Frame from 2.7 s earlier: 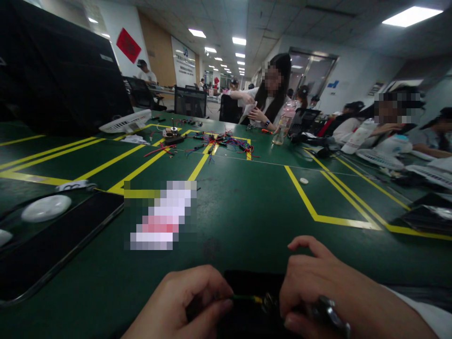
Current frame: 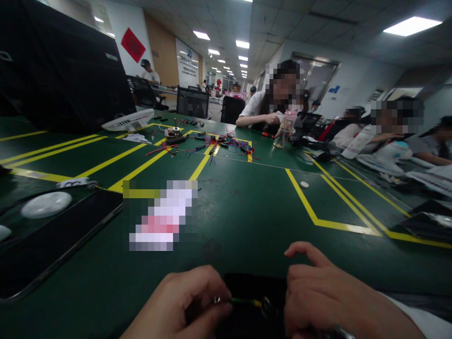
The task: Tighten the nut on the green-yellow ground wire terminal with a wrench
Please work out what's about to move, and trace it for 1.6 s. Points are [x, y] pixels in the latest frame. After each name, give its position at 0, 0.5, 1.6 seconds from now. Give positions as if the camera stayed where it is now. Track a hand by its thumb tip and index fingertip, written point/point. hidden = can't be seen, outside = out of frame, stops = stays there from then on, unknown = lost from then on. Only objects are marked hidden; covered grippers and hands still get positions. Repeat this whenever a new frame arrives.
silver open-end wrench: [326, 331] [324, 322] [328, 317]
right hand: [290, 329]/outside [279, 316]/[296, 336] [283, 321]/outside

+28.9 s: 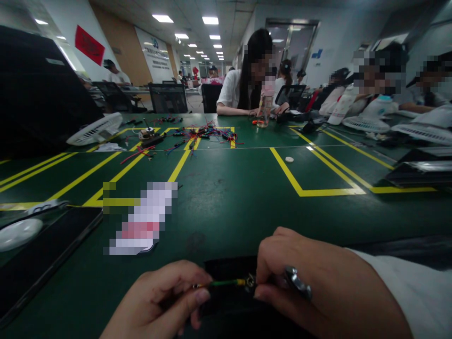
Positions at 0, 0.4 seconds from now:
silver open-end wrench: [290, 277] [276, 272]
right hand: [272, 284]/[267, 290] [260, 290]/[265, 289]

